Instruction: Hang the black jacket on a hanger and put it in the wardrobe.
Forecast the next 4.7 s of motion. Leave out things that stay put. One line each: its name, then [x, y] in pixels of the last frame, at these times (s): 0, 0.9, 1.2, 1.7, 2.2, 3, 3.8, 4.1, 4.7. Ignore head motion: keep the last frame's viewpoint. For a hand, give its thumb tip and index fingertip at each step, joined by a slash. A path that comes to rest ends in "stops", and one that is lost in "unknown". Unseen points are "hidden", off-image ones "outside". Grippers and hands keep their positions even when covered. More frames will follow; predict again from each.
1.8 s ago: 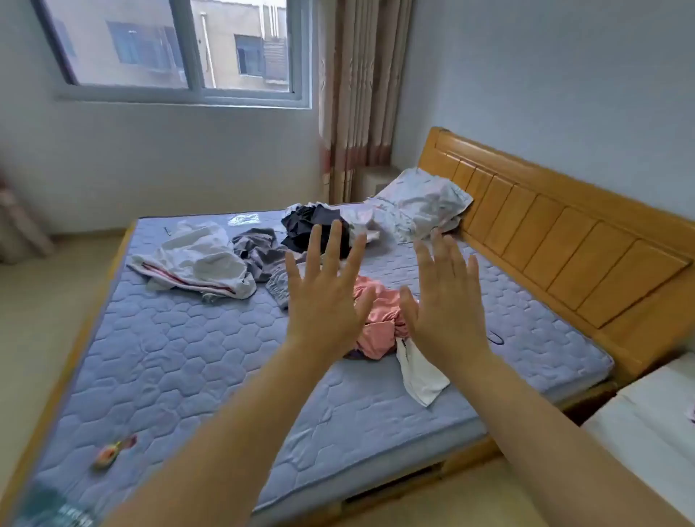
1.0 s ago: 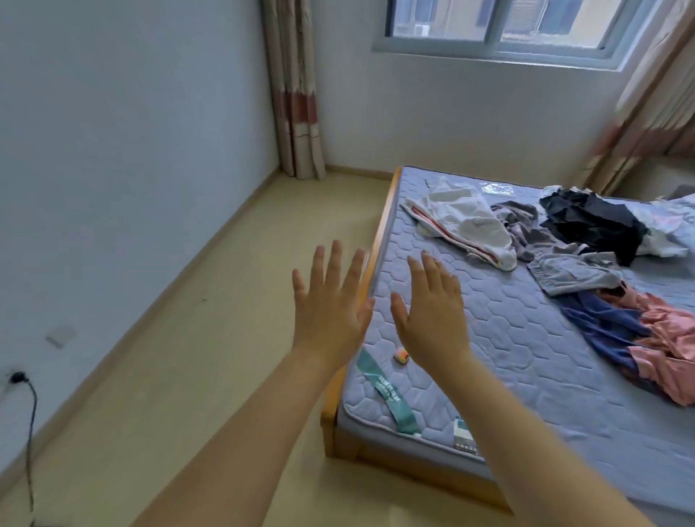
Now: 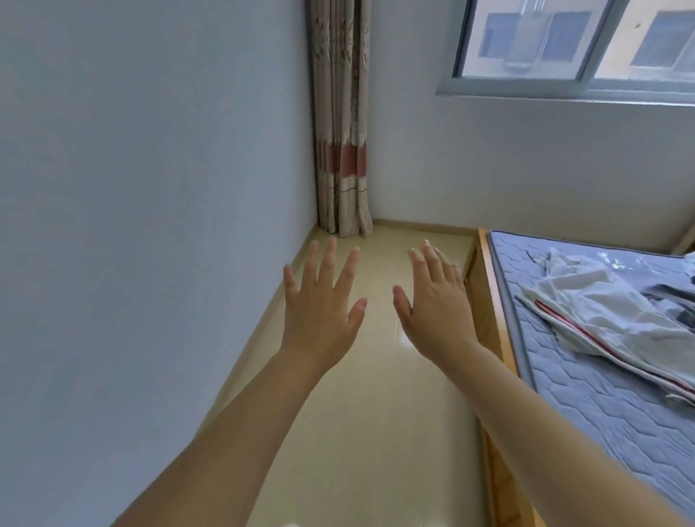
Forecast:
left hand: [365, 293]/[350, 246] [428, 144]/[429, 130] [438, 129]/[440, 117] [482, 109]/[487, 95] [545, 108]/[554, 96] [682, 127]/outside outside outside outside
right hand: [396, 285]/[412, 248] [444, 135]/[455, 132] [450, 125]/[460, 122] [491, 103]/[502, 104] [555, 106]/[566, 106] [691, 127]/outside outside outside outside

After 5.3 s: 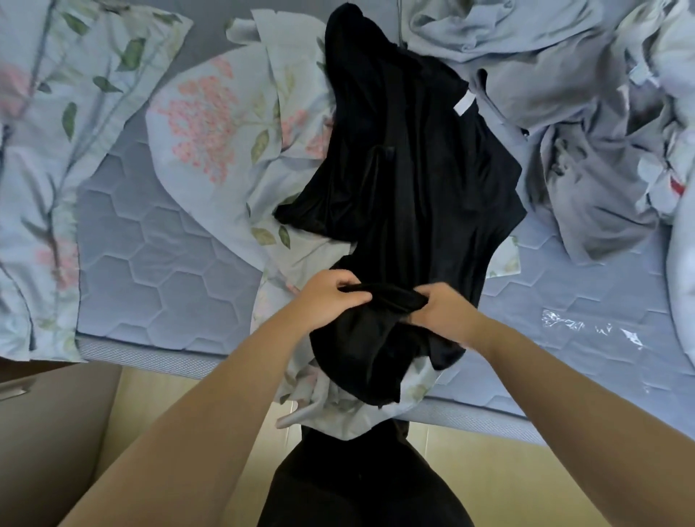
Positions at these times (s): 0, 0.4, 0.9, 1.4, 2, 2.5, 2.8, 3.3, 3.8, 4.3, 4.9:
black jacket: [407, 206] [403, 190] [400, 193] [405, 258] [411, 232] [421, 254] [420, 257] [455, 288] [645, 526] outside outside
left hand: [368, 291]/[364, 294] [373, 277]/[359, 242] [361, 246]/[349, 217] [382, 223]/[325, 190] [370, 238]/[358, 224] [405, 280]/[386, 256] [438, 316]/[403, 252] [456, 320]/[463, 300] outside outside outside
right hand: [396, 319]/[403, 318] [397, 262]/[451, 234] [419, 274]/[424, 271] [435, 365]/[428, 367] [442, 312]/[438, 306] [429, 280]/[464, 230] [430, 275]/[431, 261] [489, 302]/[500, 319] outside outside outside

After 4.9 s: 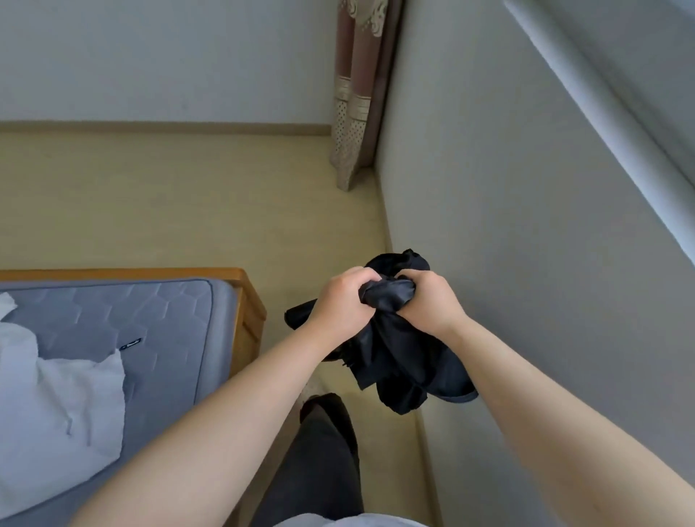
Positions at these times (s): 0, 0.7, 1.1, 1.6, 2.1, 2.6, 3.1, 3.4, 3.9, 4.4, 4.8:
black jacket: [391, 326] [284, 108] [159, 48] outside outside outside outside outside outside hidden hidden
left hand: [370, 298]/[380, 290] [270, 104]/[271, 95] [150, 54]/[148, 50] outside outside outside outside outside outside unknown
right hand: [394, 301]/[395, 295] [284, 95]/[284, 87] [154, 35]/[155, 33] outside outside outside outside outside outside unknown

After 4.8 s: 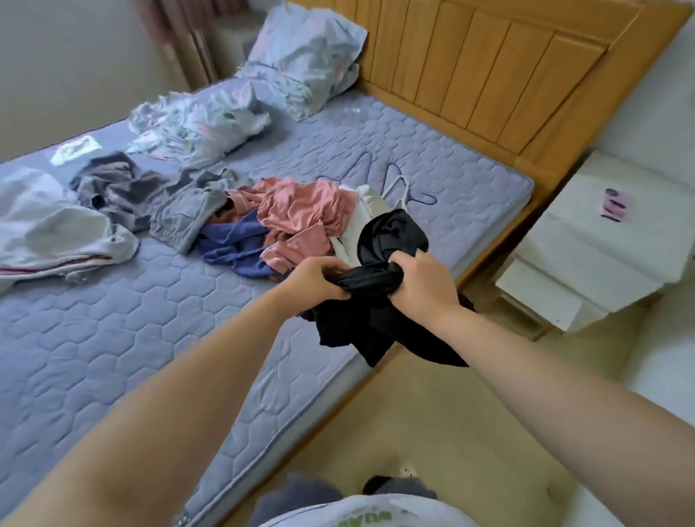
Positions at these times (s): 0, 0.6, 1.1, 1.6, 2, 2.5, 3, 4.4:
black jacket: [378, 299] [263, 246] [266, 295] [276, 304] [275, 301] [276, 296] [315, 267] [265, 155]
left hand: [346, 297]/[354, 278] [237, 267]/[233, 246] [268, 307]/[260, 300] [307, 328]/[295, 321] [288, 325]/[290, 320] [270, 309]/[265, 299] [312, 237]/[313, 224] [259, 120]/[255, 95]
right hand: [390, 274]/[395, 268] [274, 262]/[269, 225] [307, 287]/[307, 270] [303, 298]/[306, 281] [293, 288]/[292, 289] [286, 275]/[288, 277] [318, 220]/[309, 220] outside

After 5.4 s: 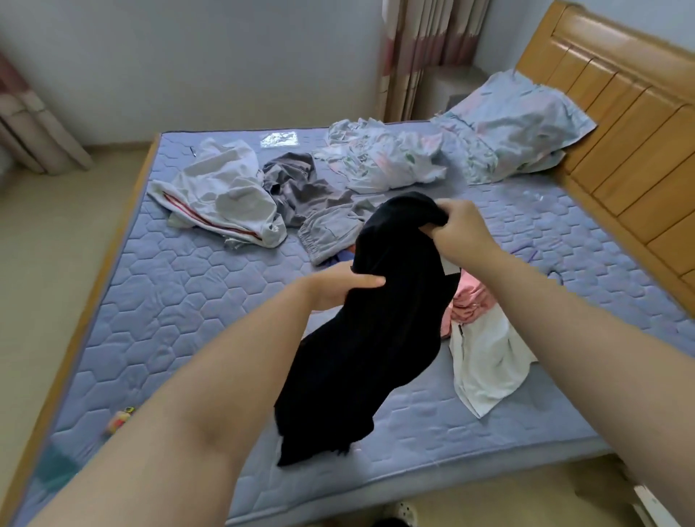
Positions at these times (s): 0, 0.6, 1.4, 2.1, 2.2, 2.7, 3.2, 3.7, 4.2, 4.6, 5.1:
black jacket: [369, 331] [397, 302] [446, 461] [383, 383] [376, 363] [364, 365] [365, 359] [371, 361] [373, 361] [370, 367] [365, 366]
left hand: [386, 289]/[389, 277] [356, 178]/[357, 165] [386, 350]/[402, 341] [302, 274]/[300, 266] [307, 251]/[301, 245] [350, 355]/[342, 346] [364, 410]/[368, 400] [392, 385]/[392, 375] [386, 414]/[382, 410] [378, 420]/[385, 407] [310, 438]/[301, 436]
right hand: [423, 224]/[421, 229] [434, 267]/[446, 250] [578, 369]/[570, 389] [440, 255]/[444, 250] [406, 240]/[415, 240] [399, 362]/[409, 360] [412, 405]/[416, 403] [436, 441]/[435, 434] [462, 452]/[458, 451] [423, 436]/[430, 434] [357, 418]/[358, 424]

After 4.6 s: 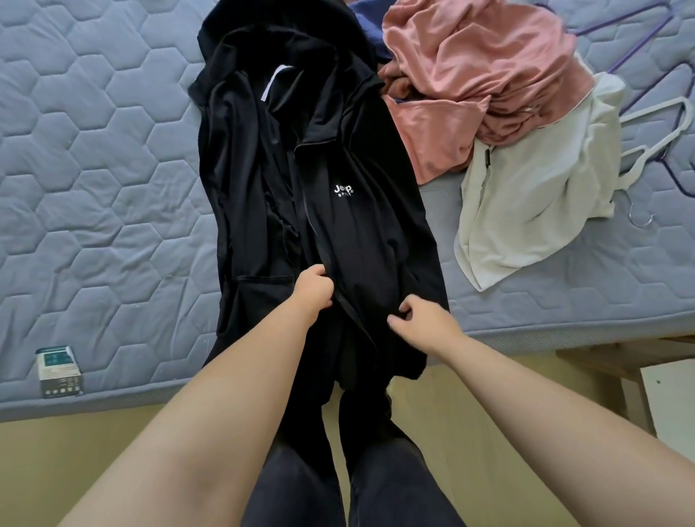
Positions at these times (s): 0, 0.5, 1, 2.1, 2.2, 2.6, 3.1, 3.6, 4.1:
black jacket: [320, 212] [313, 210] [294, 213] [306, 223] [310, 225] [317, 222] [310, 225] [311, 225] [298, 244]
left hand: [324, 291]/[340, 273] [224, 307]/[218, 300] [182, 311]/[184, 326] [251, 331]/[269, 328] [226, 324]/[241, 321] [251, 321]/[216, 284] [115, 286]/[76, 272] [260, 295]/[262, 307] [194, 337]/[195, 323]
right hand: [388, 318]/[401, 313] [292, 287]/[292, 294] [274, 309]/[271, 313] [349, 292]/[347, 296] [327, 294]/[333, 299] [300, 296]/[306, 304] [336, 306]/[329, 309] [295, 292]/[305, 305] [304, 343]/[309, 353]

